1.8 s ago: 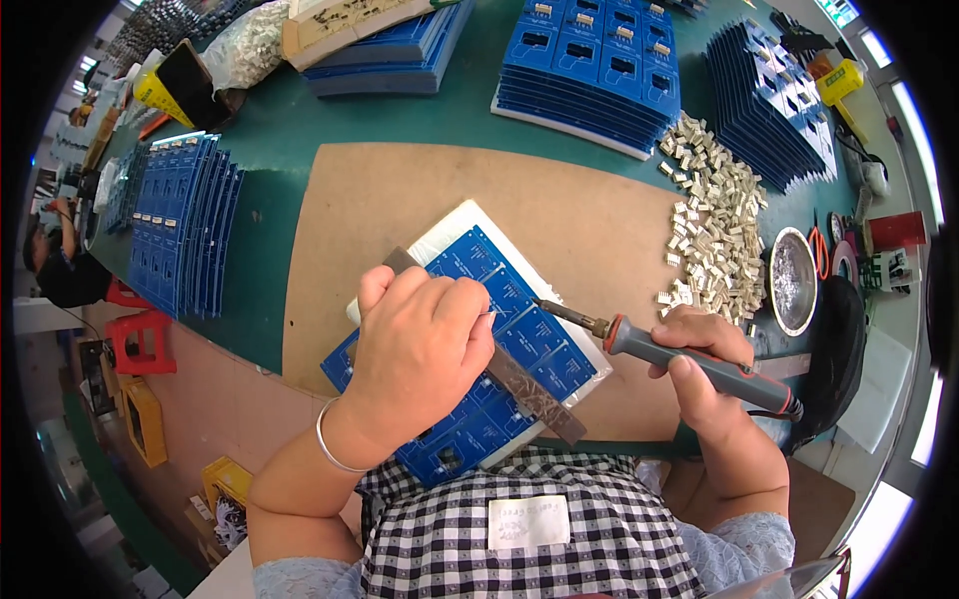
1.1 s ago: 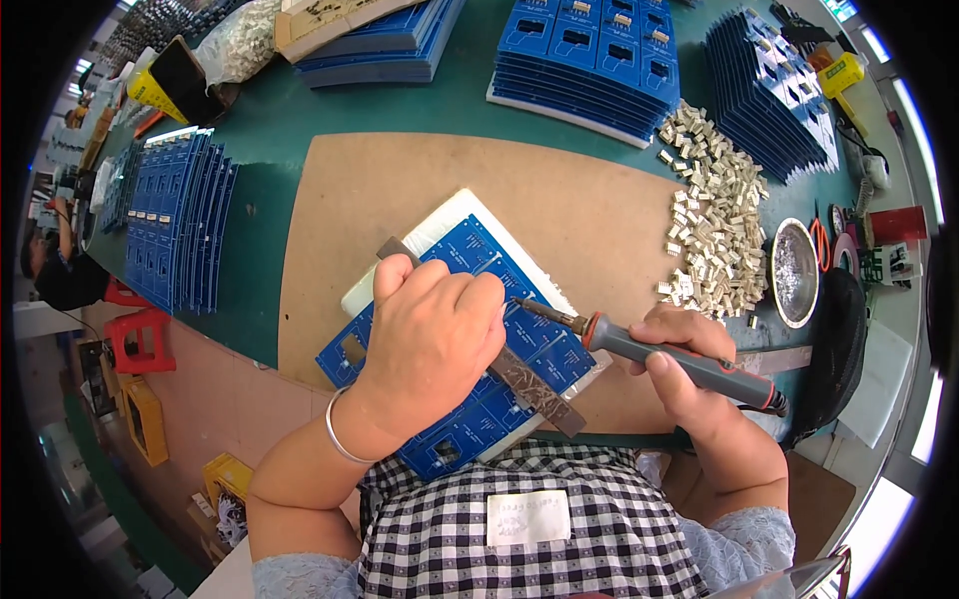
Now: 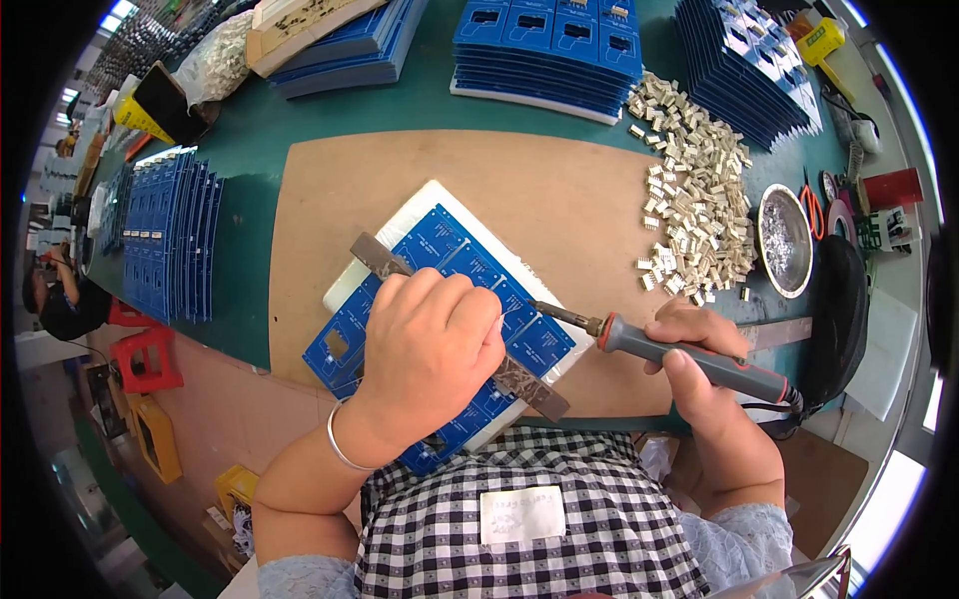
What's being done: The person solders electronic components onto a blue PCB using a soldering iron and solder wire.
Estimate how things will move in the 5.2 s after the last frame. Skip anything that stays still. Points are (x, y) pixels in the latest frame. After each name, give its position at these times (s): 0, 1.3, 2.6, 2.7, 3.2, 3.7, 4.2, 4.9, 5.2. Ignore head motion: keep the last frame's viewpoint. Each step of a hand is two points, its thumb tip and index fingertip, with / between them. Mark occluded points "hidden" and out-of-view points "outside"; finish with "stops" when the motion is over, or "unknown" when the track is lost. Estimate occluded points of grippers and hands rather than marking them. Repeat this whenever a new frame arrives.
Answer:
gray and orange soldering iron: (656, 349) (644, 343) (643, 360) (642, 360) (668, 367) (680, 383) (674, 382) (665, 377) (664, 373)
thin solder wire: hidden hidden (517, 320) (517, 318) (478, 320) (539, 338) (542, 346) (546, 333) (539, 314)
left hand: (479, 320)/(480, 324) (483, 296)/(485, 297) (490, 316)/(492, 322) (489, 313)/(491, 319) (471, 329)/(467, 319) (518, 348)/(523, 344) (511, 352)/(518, 352) (511, 339)/(518, 342) (511, 323)/(515, 322)
right hand: (662, 357)/(650, 332) (645, 350)/(636, 322) (647, 371)/(638, 342) (645, 371)/(637, 343) (669, 386)/(662, 360) (687, 392)/(679, 370) (678, 391)/(669, 367) (670, 388)/(663, 364) (667, 383)/(660, 359)

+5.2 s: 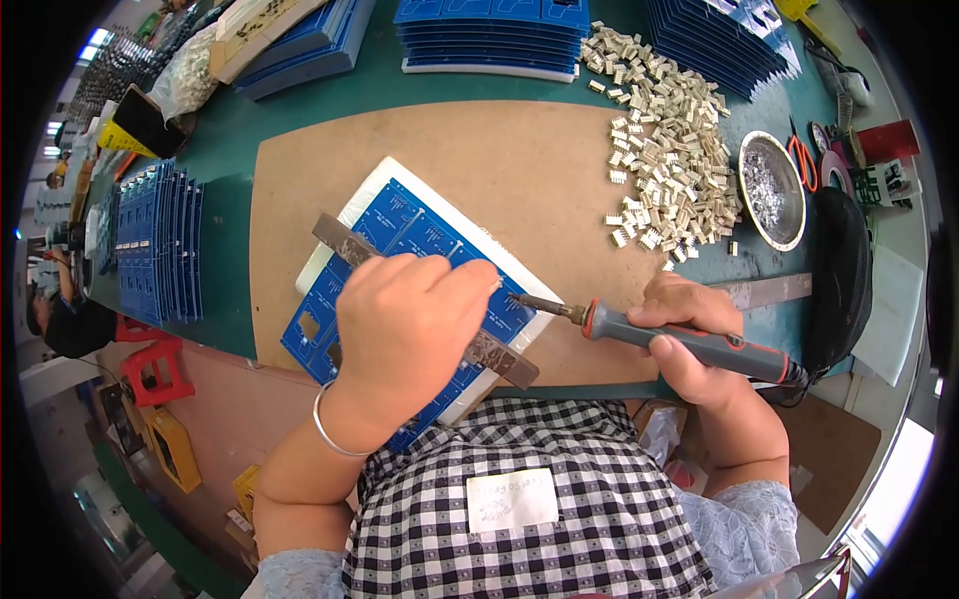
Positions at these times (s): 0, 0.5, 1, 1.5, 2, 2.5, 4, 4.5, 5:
gray and orange soldering iron: (640, 334) (668, 358) (652, 363) (645, 355) (652, 365) (796, 258) (788, 263) stops
thin solder wire: (501, 279) (506, 302) (511, 326) (513, 314) (427, 286) hidden hidden hidden hidden
long dark metal bar: (482, 347) (482, 347) (482, 347) (482, 347) (482, 347) (482, 347) (578, 224) (552, 234) (560, 250)
blue circuit board panel: (412, 244) (412, 244) (412, 244) (412, 244) (412, 244) (412, 244) (129, 225) (143, 238) (136, 248)
white foam pad with cardboard backing: (366, 192) (366, 192) (366, 192) (366, 192) (366, 192) (366, 192) (366, 192) (366, 192) (399, 303)
left hand: (473, 290)/(475, 288) (474, 333)/(468, 346) (481, 330)/(480, 344) (484, 316)/(486, 323) (409, 302)/(403, 298) (209, 322)/(210, 354) (119, 283)/(126, 279) (130, 301)/(157, 311) (188, 257)/(223, 254)
right hand: (644, 344)/(634, 319) (678, 371)/(668, 339) (656, 375)/(648, 348) (652, 368)/(641, 341) (658, 372)/(648, 347) (807, 279)/(796, 272) (586, 235)/(572, 177) (568, 256)/(569, 187) (489, 370)/(450, 353)

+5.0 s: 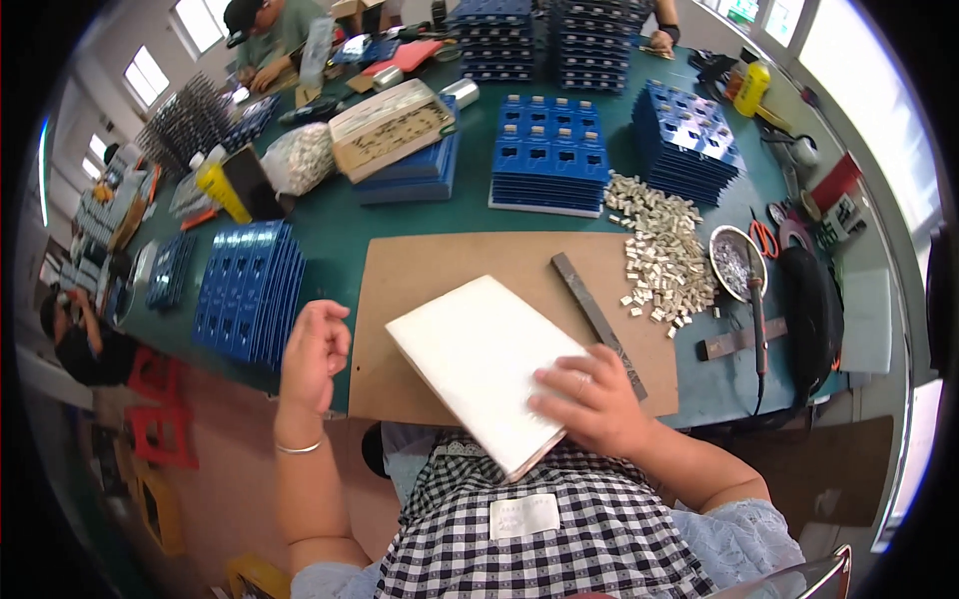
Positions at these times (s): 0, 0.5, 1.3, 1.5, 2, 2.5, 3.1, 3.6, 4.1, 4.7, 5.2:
long dark metal bar: (599, 322) (599, 322) (599, 322) (599, 322) (599, 322) (599, 322) (599, 322) (599, 322) (592, 317) (498, 347) (494, 363)
blue circuit board panel: (550, 135) (550, 135) (549, 162) (552, 163) (469, 208) (415, 378) (485, 345) (490, 383) (486, 387) (478, 384) (482, 392)
white foam pad with cardboard backing: (491, 367) (572, 52) (556, 118) (559, 118) (473, 123) (431, 285) (545, 326) (499, 367) (453, 306) stops
left hand: (311, 305)/(340, 313) (461, 16)/(496, 39) (504, 121)/(490, 121) (506, 120)/(496, 121) (381, 159)/(418, 136) (386, 349)/(405, 309) (470, 361)/(497, 312) (521, 419)/(548, 393) (521, 421)/(548, 396) (506, 425)/(530, 401) (493, 432)/(504, 404)
right hand: (556, 417)/(535, 395) (641, 75)/(634, 84) (595, 120)/(605, 125) (598, 120)/(609, 123) (550, 130)/(549, 128) (507, 270)/(547, 218) (473, 379)/(481, 330) (551, 463)/(534, 458) (609, 349)/(616, 325) (520, 384)/(516, 346) (757, 314)/(737, 299)

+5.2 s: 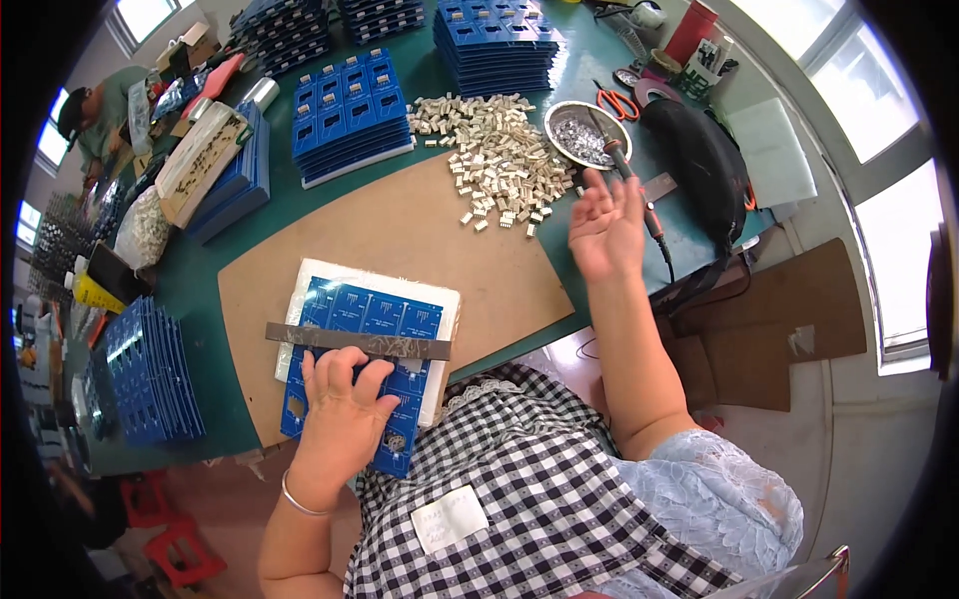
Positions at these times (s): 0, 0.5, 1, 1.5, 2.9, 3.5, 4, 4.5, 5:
gray and orange soldering iron: (632, 183) (592, 233) (433, 358) (522, 333) (542, 375) (545, 369) (534, 365) (526, 363) (515, 358)
thin solder wire: hidden hidden (426, 419) (391, 424) (418, 419) (412, 417) (413, 404) (411, 398) (396, 388)
left hand: (393, 404)/(386, 372) (368, 434)/(361, 411) (424, 433)/(416, 429) (377, 441)/(370, 437) (401, 440)/(402, 441) (398, 433)/(397, 439) (398, 424)/(398, 429) (397, 419)/(395, 421) (380, 410)/(378, 412)
right hand: (636, 177)/(607, 170) (581, 239)/(594, 215) (450, 433)/(435, 424) (565, 374)/(537, 323) (552, 364)/(552, 359) (557, 356)/(556, 349) (547, 350)/(548, 346) (535, 344)/(537, 344) (525, 352)/(522, 339)

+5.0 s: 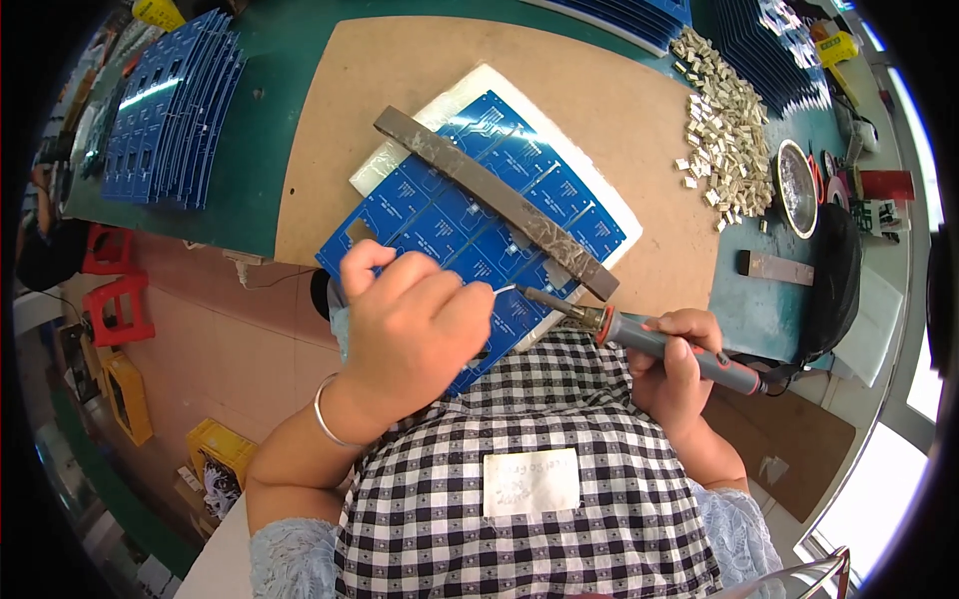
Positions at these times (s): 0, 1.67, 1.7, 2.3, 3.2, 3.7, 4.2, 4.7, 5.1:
gray and orange soldering iron: (641, 337) (621, 341) (621, 341) (625, 330) (622, 321) (620, 316) (617, 302) (595, 308) (595, 306)
thin solder wire: (503, 291) (489, 295) (490, 295) (469, 264) (484, 277) (486, 269) (449, 258) (458, 266) (464, 260)
left hand: (464, 303)/(467, 307) (461, 305)/(461, 310) (461, 304)/(461, 309) (438, 271)/(446, 271) (456, 296)/(450, 310) (456, 285)/(450, 302) (418, 260)/(416, 271) (434, 284)/(429, 295) (438, 274)/(433, 290)
right hand: (669, 346)/(662, 325) (648, 365)/(647, 331) (648, 365)/(647, 331) (652, 355)/(654, 319) (645, 335)/(651, 309) (644, 330)/(648, 304) (640, 328)/(651, 295) (619, 329)/(629, 300) (624, 327)/(633, 296)

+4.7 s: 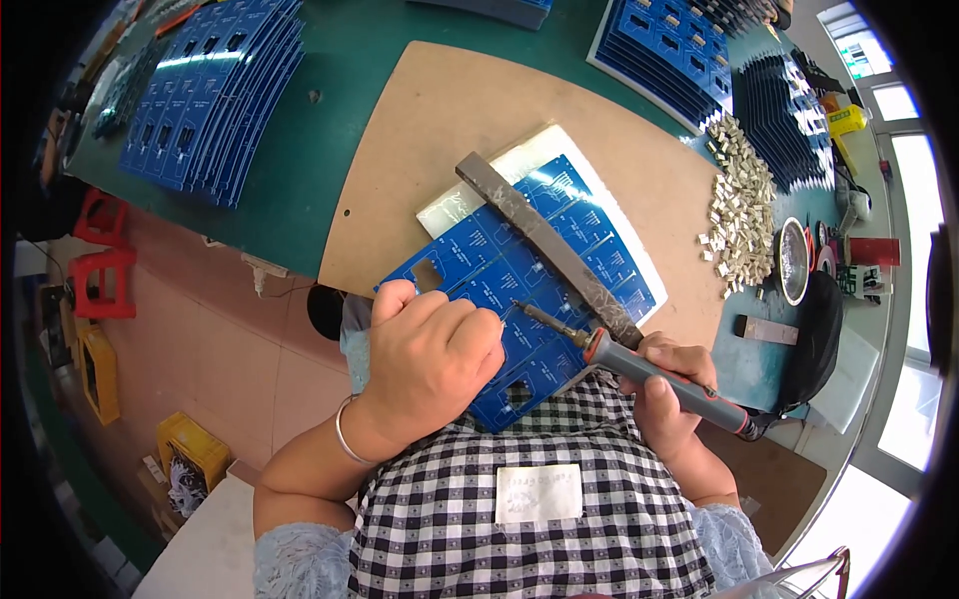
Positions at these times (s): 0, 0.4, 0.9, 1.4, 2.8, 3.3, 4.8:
gray and orange soldering iron: (623, 361) (625, 360) (634, 350) (630, 349) (613, 335) (605, 327) (613, 315)
thin solder wire: (506, 313) (512, 307) (510, 299) (515, 292) (490, 282) (488, 266) (494, 252)
left hand: (478, 325)/(479, 337) (482, 317)/(483, 333) (476, 299)/(481, 302) (486, 303)/(487, 314) (460, 290)/(457, 307) (461, 270)/(452, 296) (467, 260)/(467, 266)
right hand: (642, 381)/(652, 356) (651, 380)/(656, 353) (658, 373)/(664, 343) (647, 370)/(657, 345) (627, 359)/(642, 329) (620, 352)/(636, 323) (630, 335)/(645, 311)

